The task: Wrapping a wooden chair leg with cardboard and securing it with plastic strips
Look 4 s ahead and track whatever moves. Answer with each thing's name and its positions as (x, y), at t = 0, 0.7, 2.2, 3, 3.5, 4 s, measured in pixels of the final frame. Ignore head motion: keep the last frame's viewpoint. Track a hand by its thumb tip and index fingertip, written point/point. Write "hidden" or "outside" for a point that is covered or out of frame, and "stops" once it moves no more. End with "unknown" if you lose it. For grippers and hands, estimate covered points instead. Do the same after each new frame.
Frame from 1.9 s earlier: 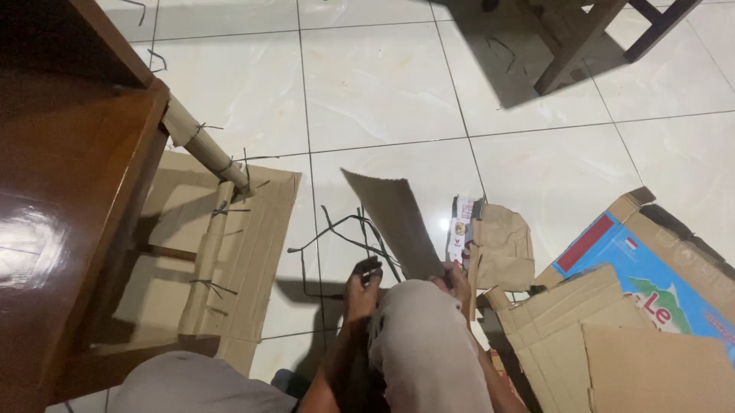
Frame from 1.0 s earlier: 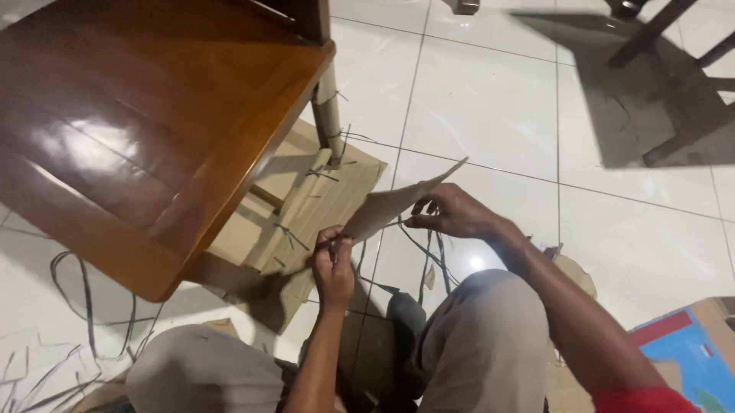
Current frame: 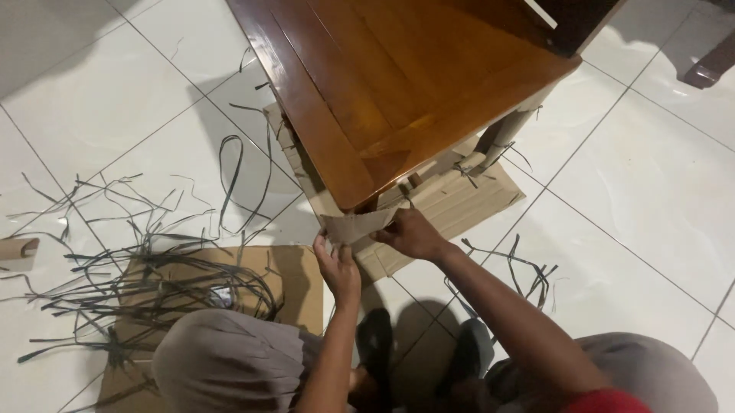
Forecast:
brown cardboard wrapping piece: (357, 226) (370, 213) (363, 217) (356, 225) (364, 232) (356, 235)
left hand: (350, 243)/(329, 228) (395, 215)/(362, 194) (386, 227)/(358, 206) (370, 248)/(327, 222) (359, 258)/(331, 236) (284, 283)/(266, 283)
right hand: (372, 233)/(389, 238) (373, 232)/(383, 210) (368, 251)/(385, 225) (365, 272)/(384, 244) (367, 283)/(384, 261) (385, 320)/(391, 308)

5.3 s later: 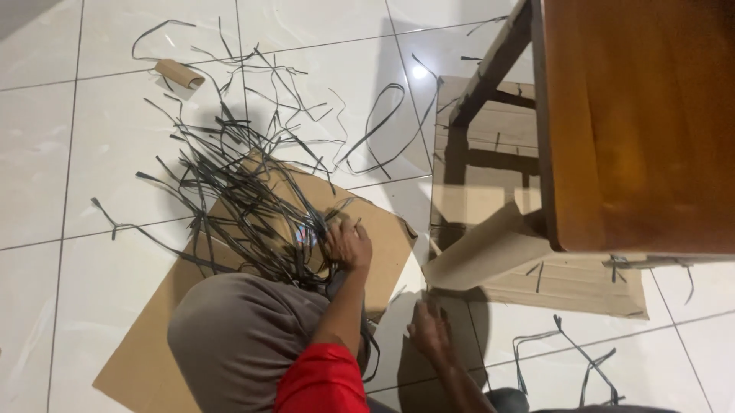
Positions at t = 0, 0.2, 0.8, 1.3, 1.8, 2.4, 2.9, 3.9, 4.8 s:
brown cardboard wrapping piece: (487, 252) (487, 252) (487, 252) (487, 252) (487, 252) (514, 223) stops
black plastic strip: hidden hidden hidden (410, 215) (450, 263) (490, 287) (499, 282) hidden (506, 196)
left hand: (358, 224)/(355, 228) (361, 206)/(349, 194) (346, 196)/(338, 186) (418, 252)/(424, 244) (453, 283)/(457, 284) (547, 246)/(496, 199) (546, 237)/(517, 202) (535, 243)/(536, 212) (505, 224)/(509, 210)
right hand: (410, 327)/(419, 299) (403, 331)/(415, 296) (393, 324)/(415, 290) (432, 261)/(420, 267) (463, 272)/(452, 284) (487, 290)/(481, 286) (516, 288)/(504, 288) (518, 237)/(529, 222) (510, 227)/(522, 210)

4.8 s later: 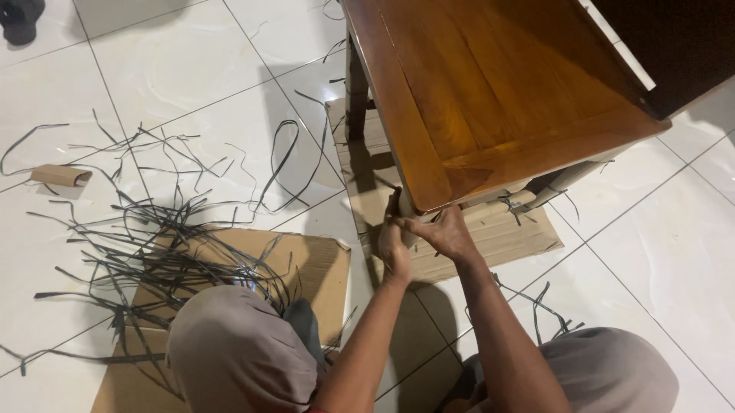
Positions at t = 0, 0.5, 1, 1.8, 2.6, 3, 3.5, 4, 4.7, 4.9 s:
brown cardboard wrapping piece: (409, 218) (417, 213) (417, 216) (421, 213) (428, 219) (424, 225) (422, 226) (417, 222) stops
black plastic strip: (396, 197) (384, 184) (388, 178) (377, 200) (384, 205) (390, 212) (393, 220) (400, 223) stops
left hand: (403, 222)/(404, 208) (392, 194)/(391, 188) (394, 186)/(395, 177) (395, 196)/(392, 192) (392, 203)/(398, 202) (395, 214)/(392, 209) (391, 216)/(393, 210) (392, 217)/(394, 212) (396, 214)/(398, 214) (394, 218)/(397, 219)
right hand: (398, 225)/(405, 206) (403, 222)/(408, 203) (398, 221)/(404, 213) (399, 221)/(406, 210) (408, 219)/(438, 219) (411, 224)/(440, 215) (411, 226)/(434, 225) (421, 231)/(436, 237) (417, 229)/(411, 235) (414, 230)/(410, 237)

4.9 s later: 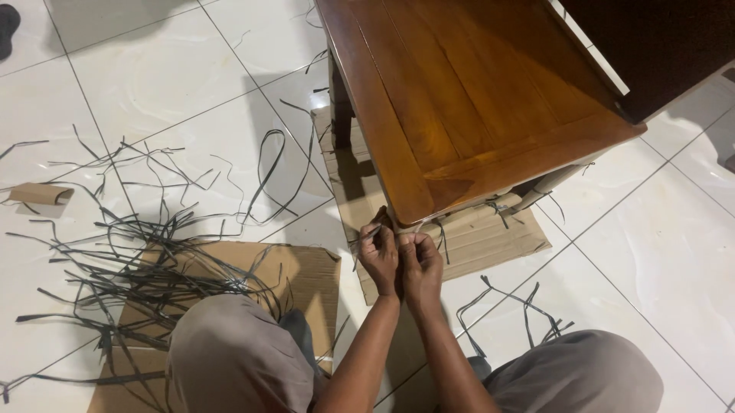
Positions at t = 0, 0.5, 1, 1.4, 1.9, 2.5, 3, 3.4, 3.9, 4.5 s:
black plastic strip: (392, 233) (393, 238) (403, 242) (410, 238) (403, 244) (395, 245) (396, 243) (397, 241) (403, 239) (396, 240)
left hand: (385, 225)/(388, 226) (392, 232)/(393, 240) (401, 234)/(399, 243) (405, 235)/(402, 244) (402, 237)/(396, 244) (402, 241)/(397, 244) (403, 240)/(396, 246) (409, 245)/(399, 248) (401, 246)/(396, 244) (392, 252)/(396, 246)
right hand: (405, 237)/(401, 244) (402, 238)/(396, 252) (416, 254)/(412, 247) (447, 249)/(439, 239) (414, 260)/(405, 251) (398, 265)/(392, 253) (396, 269)/(383, 257) (393, 267)/(384, 270) (415, 250)/(413, 255) (399, 231)/(399, 242)

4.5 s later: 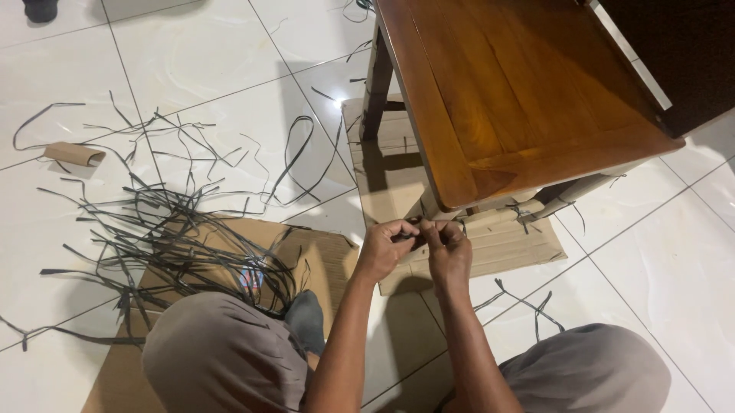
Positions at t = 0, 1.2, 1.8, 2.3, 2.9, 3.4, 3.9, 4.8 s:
black plastic strip: (419, 231) (424, 229) (426, 228) (427, 227) (426, 219) stops
left hand: (414, 243)/(418, 237) (419, 232)/(419, 230) (423, 230)/(423, 229) (427, 226)/(421, 233) (424, 224)/(422, 224) (424, 219)/(418, 224) stops
right hand: (425, 222)/(423, 232) (431, 239)/(430, 228) (435, 248)/(429, 228) (436, 251)/(430, 229) (431, 229)/(430, 224) (426, 230)/(424, 225) (430, 230)/(426, 227) (434, 221)/(439, 221)

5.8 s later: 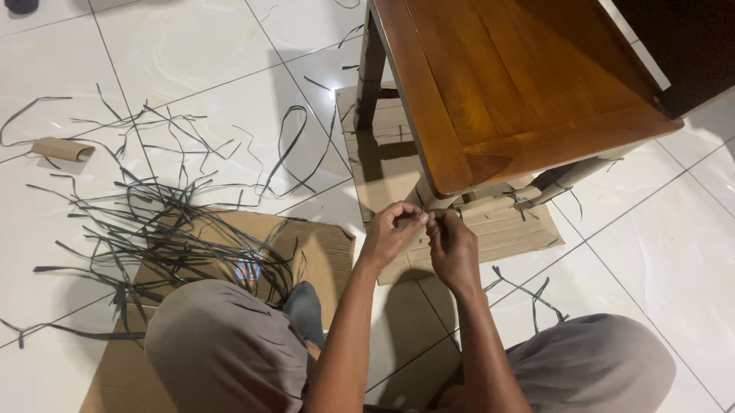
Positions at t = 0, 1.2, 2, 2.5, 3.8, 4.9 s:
left hand: (427, 219)/(422, 218) (414, 203)/(413, 208) (414, 210)/(414, 215) (426, 219)/(427, 225) (415, 212)/(415, 217) (427, 212)/(426, 214)
right hand: (430, 222)/(428, 220) (437, 230)/(429, 219) (445, 231)/(433, 231) (449, 225)/(441, 228) (446, 238)/(440, 228) (430, 214)/(429, 213)

